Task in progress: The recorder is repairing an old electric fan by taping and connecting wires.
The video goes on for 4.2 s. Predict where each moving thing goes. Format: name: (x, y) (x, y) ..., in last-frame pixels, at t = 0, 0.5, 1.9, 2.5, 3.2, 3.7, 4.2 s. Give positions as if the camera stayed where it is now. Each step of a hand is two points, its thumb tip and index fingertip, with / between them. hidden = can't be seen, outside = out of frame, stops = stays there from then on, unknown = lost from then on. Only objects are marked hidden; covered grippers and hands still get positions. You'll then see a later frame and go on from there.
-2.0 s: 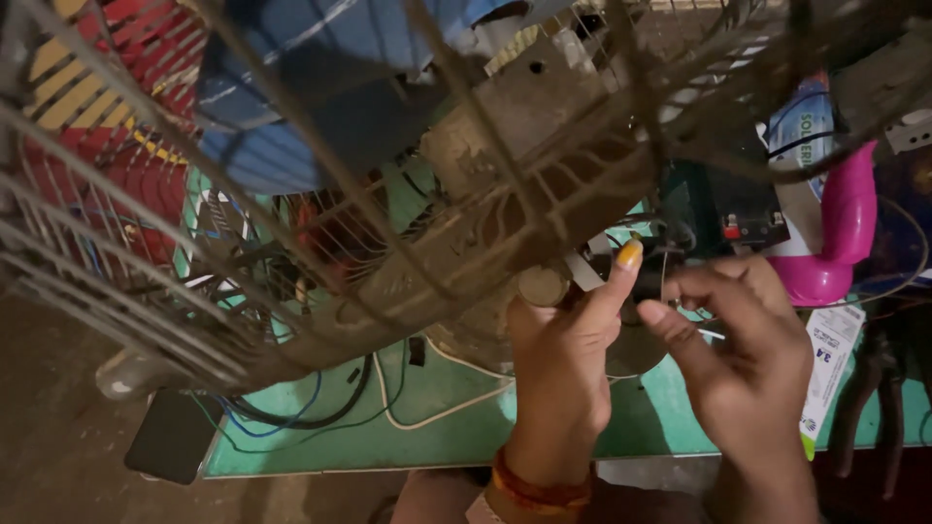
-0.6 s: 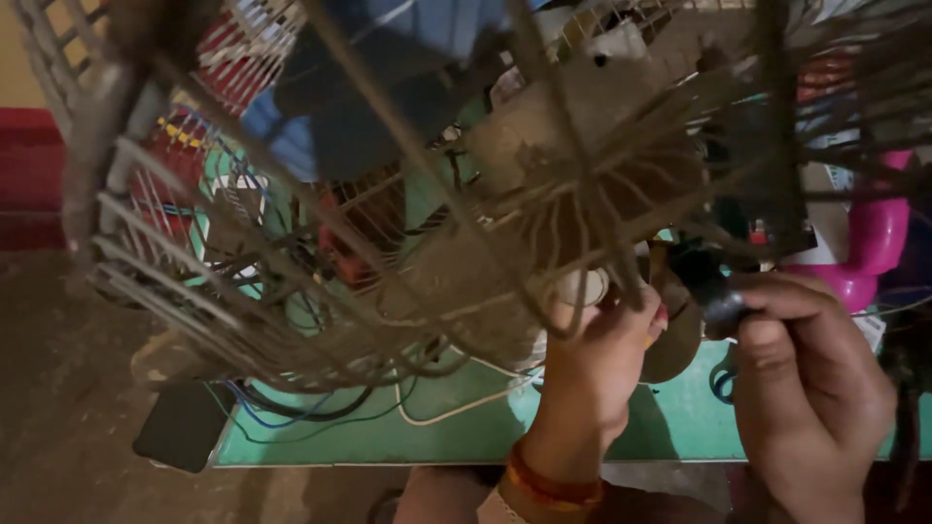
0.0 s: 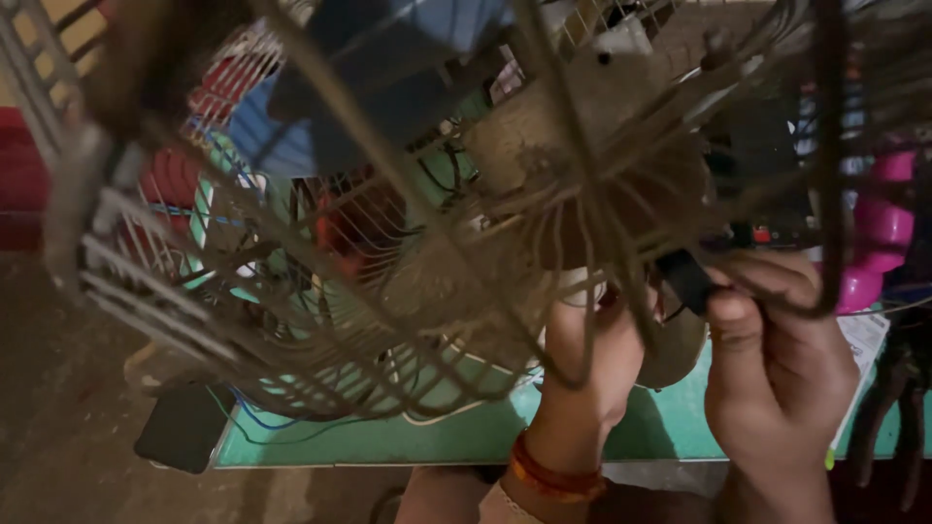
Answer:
black electrical tape roll: (687, 282) (744, 302) (715, 313) (711, 360) (683, 382) (683, 424) (691, 426)
black fan wires: hidden hidden (712, 247) (709, 243) (693, 245) (693, 250) (693, 256)
left hand: (651, 283)/(646, 267) (638, 274)/(647, 263) (670, 267)/(658, 252) (669, 267)/(644, 242) (643, 268)/(639, 267) (662, 273)/(672, 258) (701, 395)/(715, 378)
right hand: (722, 289)/(719, 272) (773, 310)/(778, 260) (695, 355)/(731, 329) (679, 385)/(710, 366) (670, 427)/(695, 408) (675, 452)/(694, 434) (878, 491)/(858, 456)

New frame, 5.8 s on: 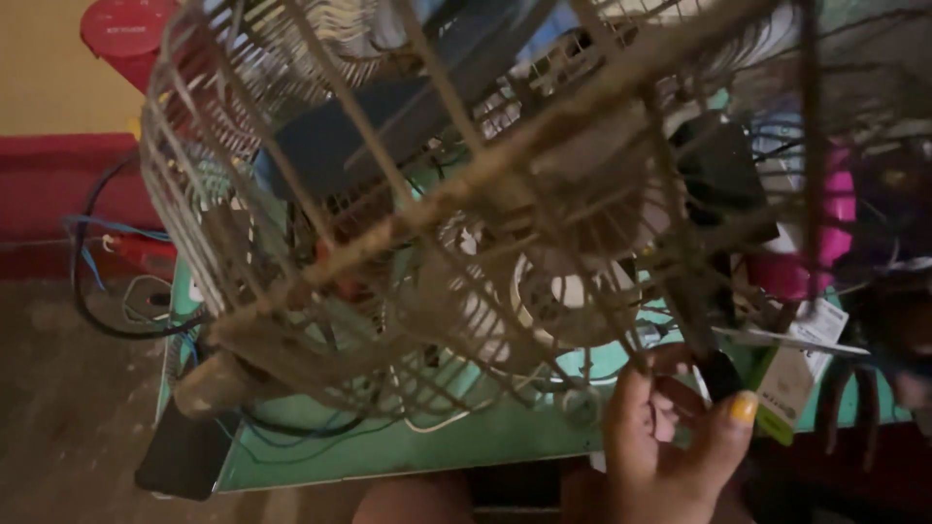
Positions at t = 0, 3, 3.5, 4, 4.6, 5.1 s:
black electrical tape roll: (717, 386) hidden hidden (712, 395) (690, 440) (402, 422)
blue-handled scissors: (837, 351) (801, 338) (790, 333) (793, 345) (780, 350) (749, 323)
right hand: (785, 418)/(724, 356) (804, 426)/(708, 405) (795, 436)/(731, 394) (801, 437)/(725, 362) (817, 480)/(749, 419) (757, 363)/(772, 330)

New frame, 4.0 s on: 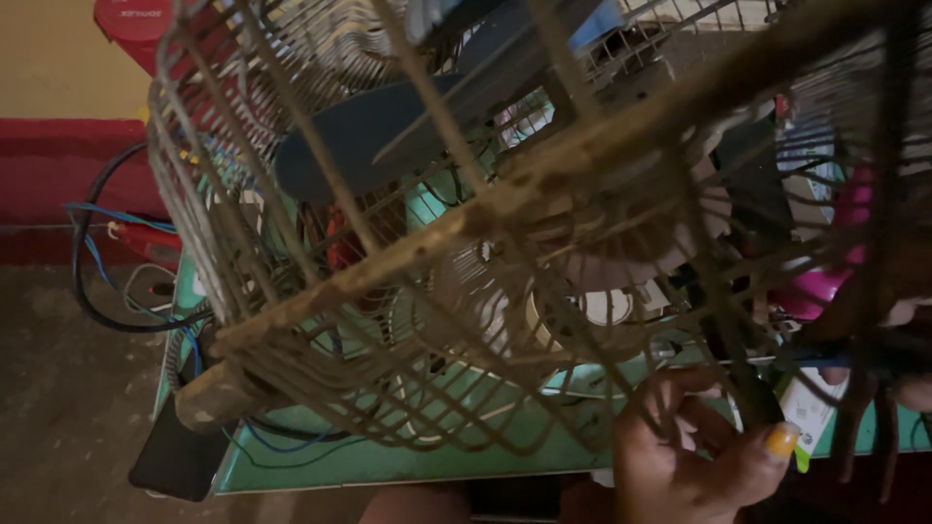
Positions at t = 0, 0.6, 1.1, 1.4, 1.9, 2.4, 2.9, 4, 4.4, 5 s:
black electrical tape roll: (750, 405) (730, 449) (428, 417) (354, 431) (342, 419) stops
blue-handled scissors: (830, 360) (817, 370) (779, 345) (745, 331) (763, 325) (778, 331) (815, 346) stops
black fan wires: hidden hidden (664, 275) (664, 275) (664, 275) (676, 286) (667, 292) (662, 296) (662, 310) (664, 298)
left hand: (771, 442)/(730, 389) (757, 473)/(727, 408) (442, 405)/(422, 376) (384, 437)/(369, 412) (432, 474)/(384, 409) (676, 384)/(669, 297) (655, 328)/(652, 289) (635, 338)/(650, 314) (621, 353)/(632, 321) (647, 342)/(649, 320)
right hand: (831, 455)/(755, 374) (848, 499)/(778, 433) (779, 379)/(795, 346) (715, 354)/(730, 345) (734, 342)/(740, 336) (701, 343)/(728, 311) (695, 343)/(705, 313) (680, 380)/(684, 384) (661, 370)/(666, 365) (675, 328)/(681, 286)

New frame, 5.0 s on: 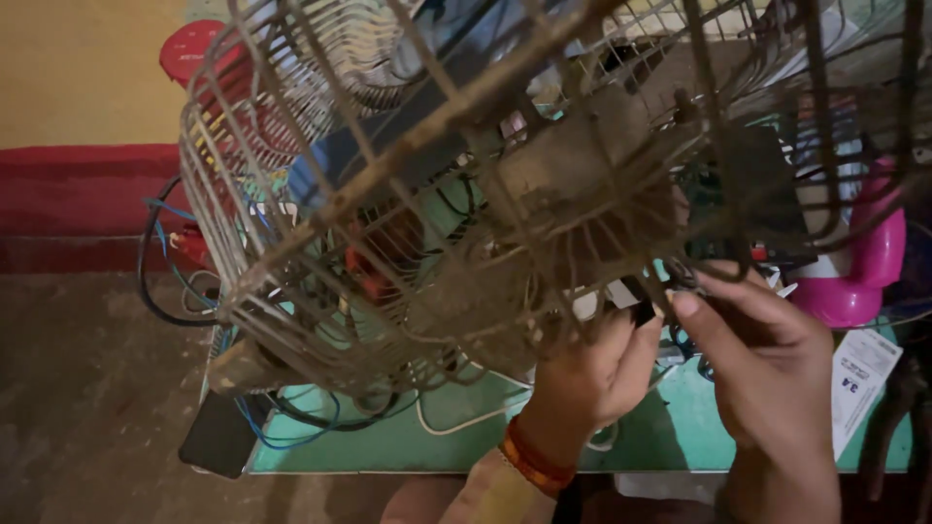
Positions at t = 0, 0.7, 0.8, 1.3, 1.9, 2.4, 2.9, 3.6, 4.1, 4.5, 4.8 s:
left hand: (653, 319)/(654, 298) (650, 308)/(654, 305) (655, 311)/(658, 305) (655, 300)/(646, 299) (653, 297)/(639, 303) (655, 297)/(658, 315) (652, 300)/(639, 332) (650, 294)/(651, 287) (648, 278)/(648, 304) (647, 290)/(634, 316) (648, 280)/(634, 296)
right hand: (684, 307)/(690, 266) (671, 292)/(678, 268) (676, 294)/(683, 266) (683, 293)/(686, 262) (677, 295)/(693, 278) (685, 291)/(700, 272) (720, 277)/(728, 253) (701, 289)/(701, 259) (707, 305)/(694, 273) (691, 302)/(684, 272) (751, 284)/(740, 255)

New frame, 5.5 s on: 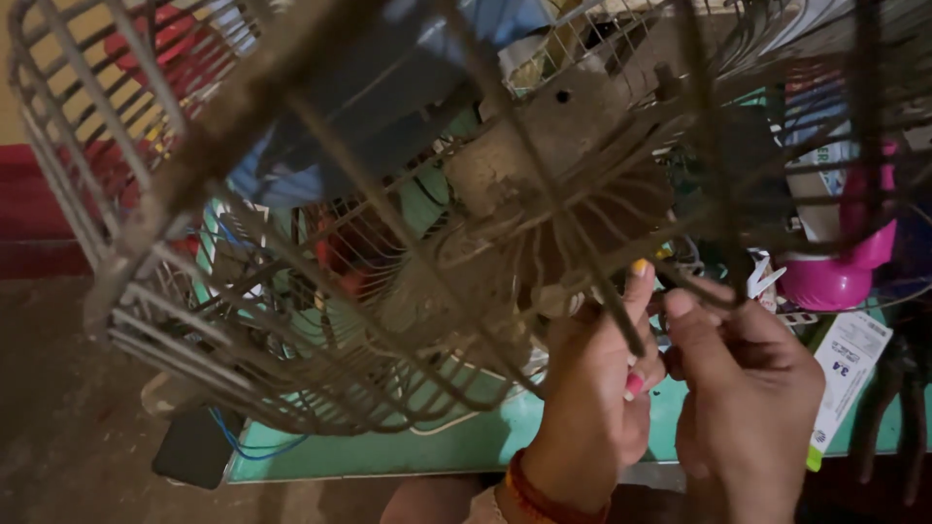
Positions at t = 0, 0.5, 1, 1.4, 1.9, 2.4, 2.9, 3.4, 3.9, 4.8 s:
black fan wires: (666, 277) (655, 280) (652, 276) (645, 277) (639, 284) (656, 283) (660, 282) (658, 278) (657, 273) (674, 225)
left hand: (637, 270)/(629, 294) (624, 305)/(627, 310) (620, 300)/(606, 315) (620, 309)/(620, 324) (612, 288)/(598, 297) (620, 295)/(603, 325) (615, 287)/(613, 316) (617, 293)/(626, 299) (621, 295)/(618, 305) outside/(416, 445)
right hand: (683, 302)/(689, 281) (667, 309)/(677, 301) (661, 300)/(677, 287) (662, 263)/(669, 284) (669, 254)/(680, 292) (722, 301)/(761, 257) (677, 280)/(677, 250) (666, 279)/(664, 246) (662, 264)/(668, 241) (750, 346)/(836, 297)

